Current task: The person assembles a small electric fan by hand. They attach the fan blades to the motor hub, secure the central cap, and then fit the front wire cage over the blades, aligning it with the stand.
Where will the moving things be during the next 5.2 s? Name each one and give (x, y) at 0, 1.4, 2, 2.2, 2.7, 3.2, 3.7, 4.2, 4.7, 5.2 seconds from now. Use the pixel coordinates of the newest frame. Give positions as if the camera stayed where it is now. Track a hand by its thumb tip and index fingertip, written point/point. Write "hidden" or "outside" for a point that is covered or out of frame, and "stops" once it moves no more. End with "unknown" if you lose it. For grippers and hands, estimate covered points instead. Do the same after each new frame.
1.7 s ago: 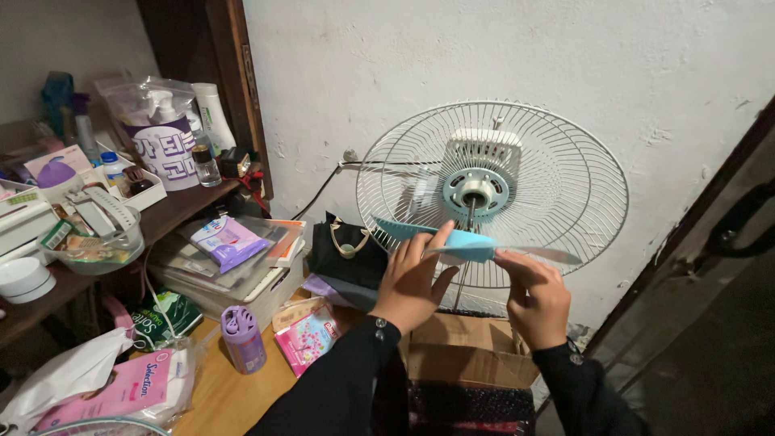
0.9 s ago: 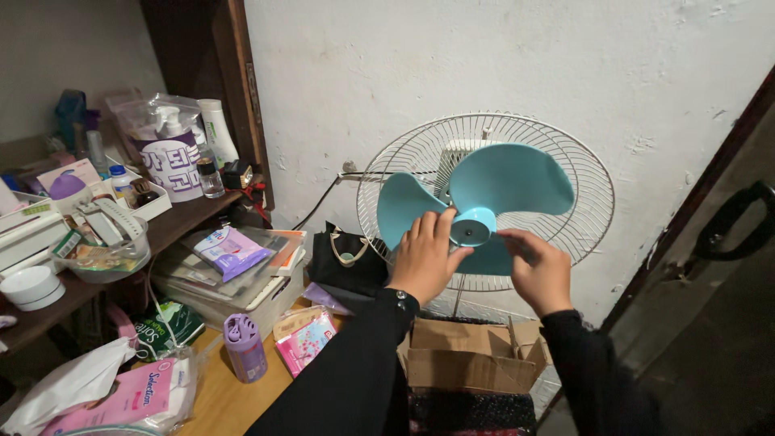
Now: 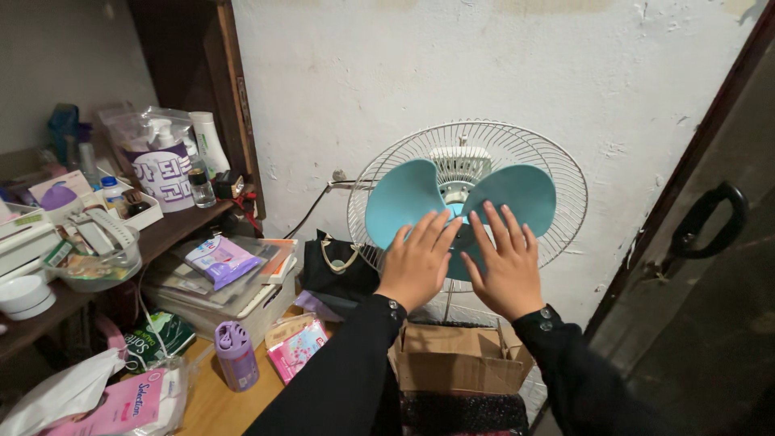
blue three-blade fan propeller: (458, 220) (477, 225) (477, 225) (477, 225) (477, 225) (477, 225) (477, 225) (477, 225) (494, 221) (514, 216)
white ribbed blade cap: hidden hidden outside outside outside (438, 335) (474, 250) (479, 231) (498, 228) (521, 224)
fan head with white rear cage: (464, 197) (464, 197) (464, 197) (464, 197) (464, 197) (464, 197) (464, 197) (481, 184) (484, 190) (500, 183)
left hand: (448, 255)/(458, 219) outside outside outside outside (435, 366)/(435, 314) (445, 228)/(453, 184) (460, 212)/(470, 166) (458, 202)/(454, 140) (473, 198)/(504, 149)
right hand: (466, 256)/(472, 215) outside outside outside outside (440, 350)/(447, 311) (466, 265)/(484, 236) (468, 244)/(487, 225) (490, 244)/(510, 219) (535, 214)/(521, 249)

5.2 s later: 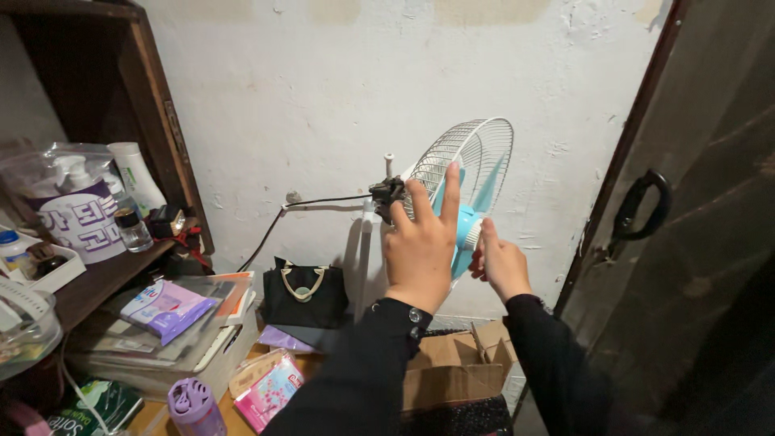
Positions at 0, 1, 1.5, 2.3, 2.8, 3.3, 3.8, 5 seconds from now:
blue three-blade fan propeller: (467, 226) (468, 226) (471, 236) (477, 261) stops
white ribbed blade cap: (475, 233) (477, 248) hidden hidden hidden hidden hidden (521, 369)
fan head with white rear cage: (451, 200) (446, 205) (450, 213) (471, 252) stops
left hand: (423, 218)/(449, 163) (438, 228)/(437, 204) (428, 241)/(437, 223) (437, 427)/(437, 387) outside outside outside (498, 395)/(489, 376)
right hand: (487, 221)/(477, 258) (467, 249)/(471, 247) (471, 287)/(484, 267) outside/(446, 403) outside outside outside (537, 383)/(523, 348)

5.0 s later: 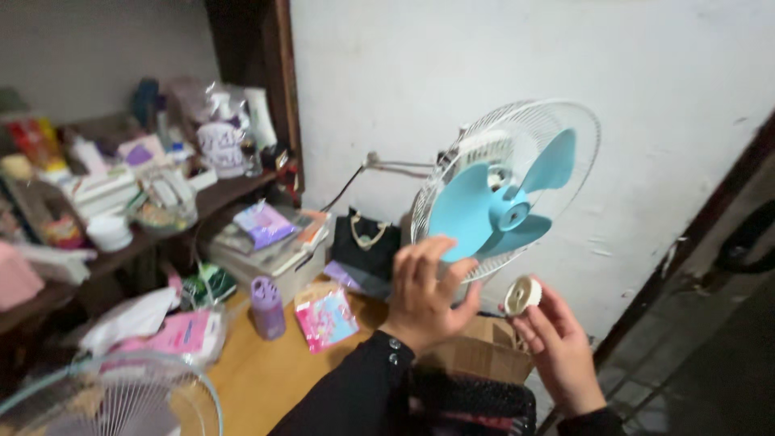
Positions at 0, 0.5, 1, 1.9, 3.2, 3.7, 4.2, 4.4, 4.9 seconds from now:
blue three-blade fan propeller: (509, 210) (509, 210) (513, 200) (510, 197) (503, 193) (503, 190) (479, 197) (470, 193) (468, 194)
white ribbed blade cap: (523, 297) (536, 221) (522, 210) (520, 206) (519, 205) (520, 206) (475, 205) (460, 200) (467, 205)
fan head with white rear cage: (499, 184) (499, 184) (505, 171) (500, 173) (494, 169) (494, 167) (483, 174) stops
left hand: (479, 285)/(470, 260) (487, 219)/(498, 197) (472, 168)/(484, 153) (466, 174)/(471, 170) (464, 170)/(465, 169) (464, 170)/(465, 167) (432, 169)/(444, 149) (444, 227)/(449, 206) (464, 229)/(472, 205)
right hand: (534, 309)/(532, 282) (524, 237)/(551, 212) (512, 223)/(537, 200) (519, 228)/(516, 203) (520, 222)/(525, 200) (510, 220)/(534, 204) (480, 227)/(470, 212) (468, 223)/(458, 208) (480, 228)/(482, 214)

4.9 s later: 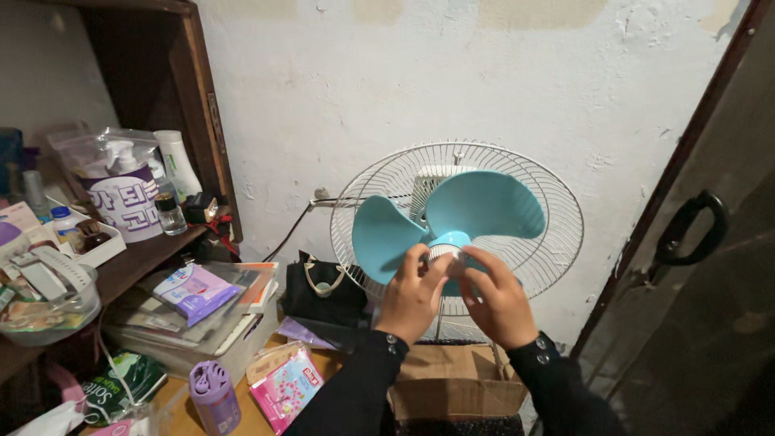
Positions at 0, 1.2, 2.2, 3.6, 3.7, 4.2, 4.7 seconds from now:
blue three-blade fan propeller: (449, 245) (449, 245) (449, 245) (404, 225) (405, 225) (406, 229) (410, 234)
white ribbed blade cap: (444, 257) (438, 260) (383, 225) (388, 232) (389, 233) (385, 234) (391, 239)
fan head with white rear cage: (457, 224) (457, 224) (431, 210) (433, 225) stops
left hand: (443, 282)/(449, 255) (440, 282)/(433, 253) (385, 243)/(377, 211) (394, 241)/(381, 218) (394, 240)/(386, 222) (396, 245)/(376, 225) (386, 216)/(389, 250)
right hand: (462, 281)/(464, 267) (543, 260)/(578, 237) (432, 287)/(486, 242) (430, 249)/(414, 217) (432, 260)/(412, 225) (437, 270)/(416, 235) (437, 278)/(418, 242)

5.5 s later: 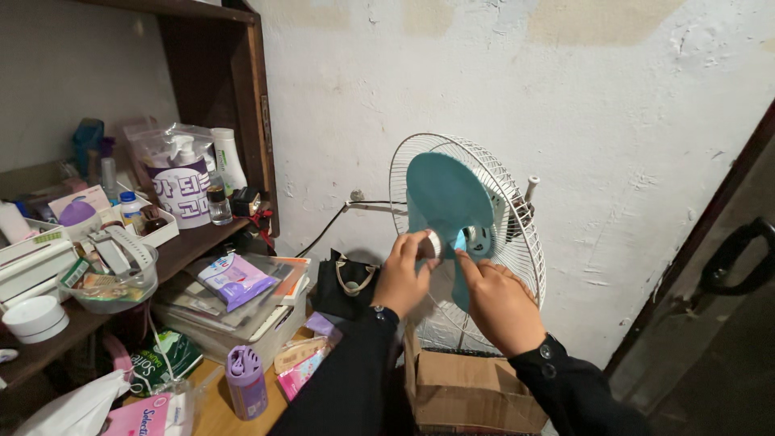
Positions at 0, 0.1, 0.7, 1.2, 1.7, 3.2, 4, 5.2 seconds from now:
left hand: (435, 259)/(426, 234) (434, 252)/(423, 237) (436, 277)/(432, 245) (438, 248)/(420, 240) (434, 269)/(436, 240) (438, 245)/(410, 230) (441, 239)/(422, 241) (452, 251)/(428, 230)
right hand: (483, 287)/(466, 252) (482, 289)/(463, 253) (483, 292)/(465, 253) (484, 293)/(464, 255) (487, 293)/(466, 256) (493, 296)/(470, 262) (492, 296)/(471, 261) (494, 306)/(476, 268)

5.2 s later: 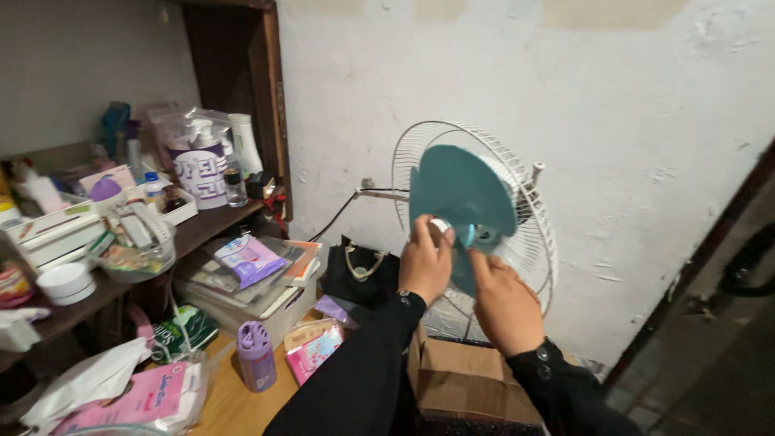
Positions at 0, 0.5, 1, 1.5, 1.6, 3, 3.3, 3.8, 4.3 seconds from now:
white ribbed blade cap: (440, 231) (451, 249) stops
front wire cage with blue rim: (91, 431) (91, 431) (91, 431) outside outside (397, 362) (402, 356) (404, 329) (489, 300)
fan head with white rear cage: (482, 226) (482, 226) (482, 226) (482, 226) (482, 226) (482, 226) (482, 226) (484, 235) (500, 220)
left hand: (450, 235)/(428, 215) (223, 394)/(228, 381) outside outside outside (311, 304)/(298, 266) (361, 287)/(332, 281) (367, 273)/(343, 267) (445, 221)/(413, 224)
right hand: (488, 288)/(472, 251) (253, 433)/(236, 424) outside outside outside (483, 340)/(473, 357) (479, 341)/(473, 334) (576, 253)/(577, 217) (612, 220)/(620, 184)

